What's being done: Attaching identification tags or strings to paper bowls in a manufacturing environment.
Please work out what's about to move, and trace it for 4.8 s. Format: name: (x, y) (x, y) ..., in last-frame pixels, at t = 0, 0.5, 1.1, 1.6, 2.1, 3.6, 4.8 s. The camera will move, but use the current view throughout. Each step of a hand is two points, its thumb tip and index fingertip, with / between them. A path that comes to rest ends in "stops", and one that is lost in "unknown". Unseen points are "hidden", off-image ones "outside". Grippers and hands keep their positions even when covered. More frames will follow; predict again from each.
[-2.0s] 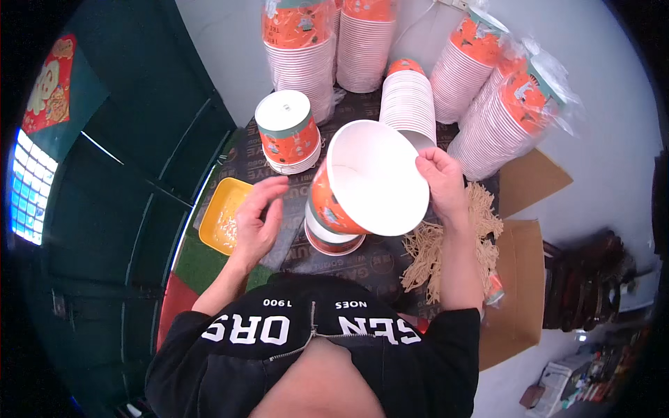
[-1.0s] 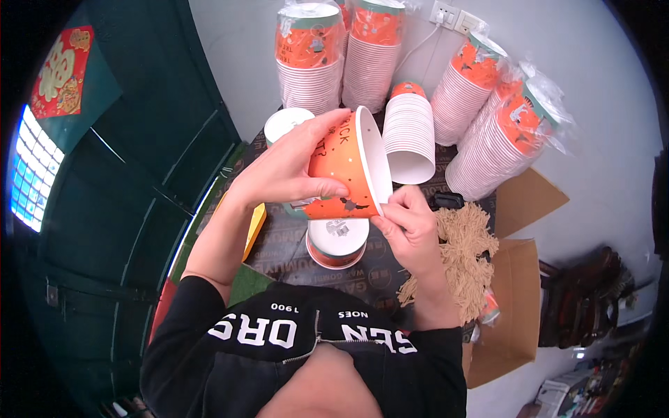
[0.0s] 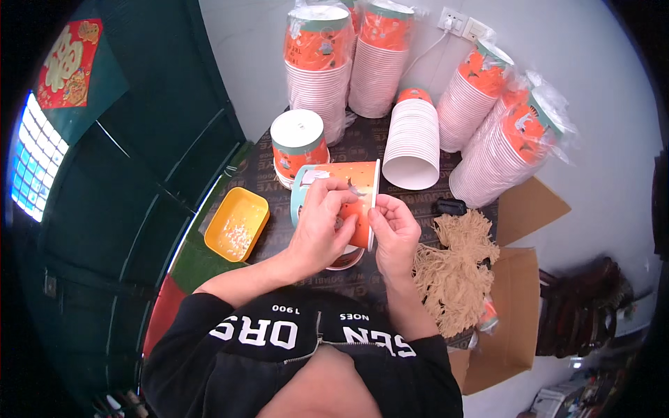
orange paper bucket with white interior: (337, 199) (343, 205) (366, 193) (367, 186) (343, 195) (355, 192) (355, 192)
left hand: (354, 216)/(352, 201) (352, 228)/(350, 216) (351, 227)/(349, 215) (338, 219)/(336, 214) (225, 219)/(221, 221) (254, 198)/(268, 188) (296, 207)/(313, 186)
right hand: (372, 209)/(375, 196) (367, 223)/(364, 219) (356, 229)/(363, 227) (365, 222)/(368, 217) (363, 236)/(362, 227) (439, 236)/(438, 233) (405, 249)/(406, 248)

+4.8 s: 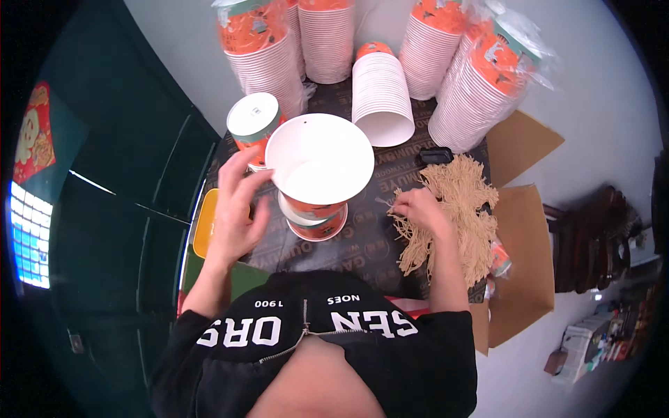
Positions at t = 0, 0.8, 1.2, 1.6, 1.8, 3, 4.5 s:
orange paper bucket with white interior: (319, 164) (290, 173) stops
strand of tan twine: (390, 206) (335, 209) (327, 213) (328, 215) (332, 219) (339, 211) (342, 217)
left hand: (261, 197)/(270, 171) (297, 225)/(297, 213) (321, 220)/(306, 221) (319, 215)/(315, 215) (319, 220)/(318, 216) (303, 194)/(312, 189) (325, 227)/(326, 214)
right hand: (395, 210)/(397, 208) (342, 215)/(335, 209) (330, 225)/(324, 219) (333, 222)/(331, 214) (340, 221)/(339, 215) (344, 217)/(347, 218) (346, 222)/(348, 220)

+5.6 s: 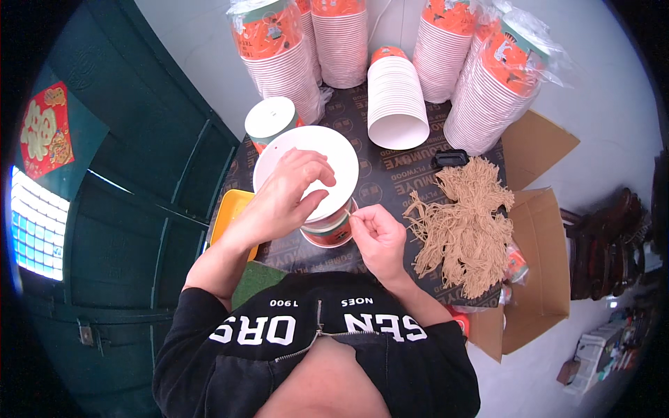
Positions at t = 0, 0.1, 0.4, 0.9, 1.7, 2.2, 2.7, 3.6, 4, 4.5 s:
strand of tan twine: (350, 212) (350, 211) (349, 210) (347, 208) (346, 202) (341, 192) (353, 194) (358, 180) (357, 184) (348, 181)
left hand: (320, 197)/(327, 184) (319, 197)/(329, 185) (320, 199)/(331, 186) (325, 207)/(338, 190) (333, 204)/(333, 202) (327, 196)/(324, 197) (343, 199)/(344, 205) (352, 195)/(349, 198) (352, 193)/(348, 193) (348, 197)/(343, 192)
right hand: (351, 219)/(352, 223) (351, 217)/(352, 223) (350, 215)/(352, 221) (347, 213)/(349, 218) (349, 205)/(351, 205) (358, 193)/(349, 185) (354, 198)/(351, 171) (375, 191)/(369, 182) (365, 193)/(364, 188) (360, 190)/(355, 179)

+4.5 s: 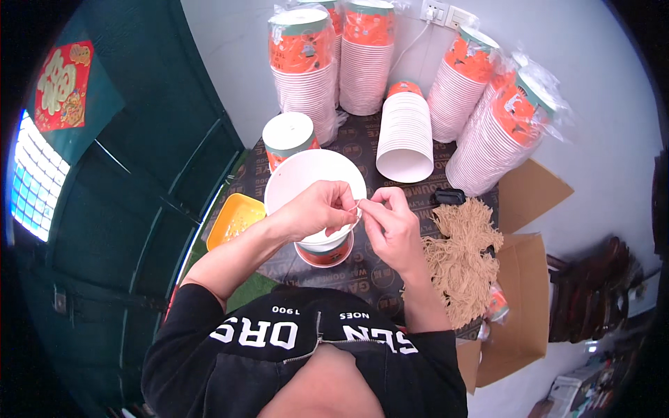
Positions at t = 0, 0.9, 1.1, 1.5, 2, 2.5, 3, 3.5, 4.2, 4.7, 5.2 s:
strand of tan twine: (358, 205) (357, 208) (357, 212) (359, 213) (357, 213) (359, 214) (359, 221) (360, 220) (357, 218) stops
left hand: (355, 219)/(350, 214) (352, 215)/(347, 209) (355, 217)/(349, 211) (355, 220)/(350, 214) (355, 218)/(352, 213) (351, 220)/(350, 217) (342, 209)/(339, 218) (343, 214)/(338, 216) (347, 230)/(345, 226) (347, 218)/(344, 216) (342, 221)/(340, 214)
right hand: (366, 214)/(364, 204) (365, 216)/(360, 202) (363, 221)/(358, 210) (363, 221)/(360, 217) (362, 221)/(356, 211) (364, 226)/(365, 221) (369, 236)/(371, 234) (372, 232)/(374, 231) (360, 219)/(364, 217) (354, 227)/(356, 223) (362, 221)/(355, 221)

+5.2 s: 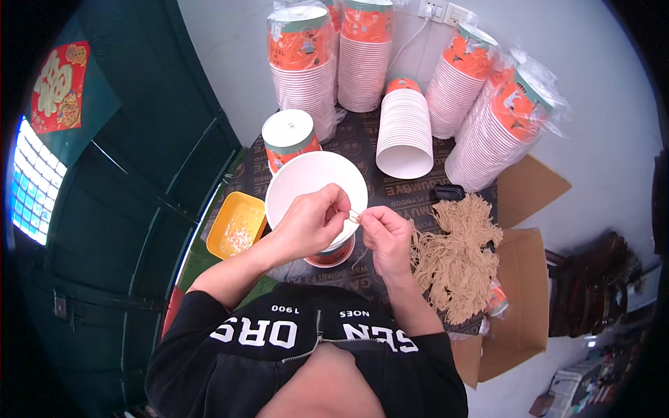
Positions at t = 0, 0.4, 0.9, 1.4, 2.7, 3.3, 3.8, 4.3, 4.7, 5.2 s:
orange paper bucket with white interior: (317, 199) (316, 197) (315, 197) (317, 199) (304, 201) stops
strand of tan twine: (355, 217) (356, 216) (372, 227) (366, 231) (359, 164) (340, 206) (334, 195) (333, 195) (346, 201) (344, 201)
left hand: (344, 218)/(342, 211) (349, 221)/(347, 219) (346, 224)/(343, 225) (339, 227)/(335, 229) (266, 229)/(269, 236) (313, 232)/(313, 224) (320, 250)/(310, 243) (349, 246)/(330, 218) (341, 217)/(339, 217) (349, 219)/(338, 225)
right hand: (364, 217)/(357, 218) (366, 218)/(361, 215) (388, 232)/(388, 230) (400, 219)/(393, 238) (398, 183)/(395, 160) (397, 242)/(387, 247) (403, 210)/(375, 189) (365, 233)/(352, 193) (370, 226)/(361, 194) (357, 224)/(352, 194)

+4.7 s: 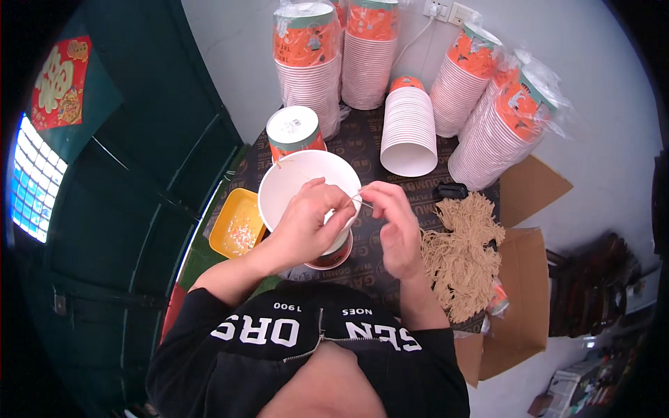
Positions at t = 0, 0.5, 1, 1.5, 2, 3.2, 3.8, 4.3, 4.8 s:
left hand: (349, 214)/(347, 213) (357, 216)/(346, 222) (343, 225)/(337, 211) (334, 232)/(326, 222) (344, 229)/(342, 224) (330, 209)/(335, 208) (330, 209)/(335, 207) (337, 224)/(345, 215) (337, 223)/(331, 224)
right hand: (379, 224)/(369, 191) (365, 221)/(360, 191) (369, 218)/(366, 217) (365, 223)/(365, 220) (358, 235)/(358, 226) (359, 227)/(363, 234) (353, 226)/(357, 231) (349, 226)/(353, 230) (354, 232)/(356, 231)

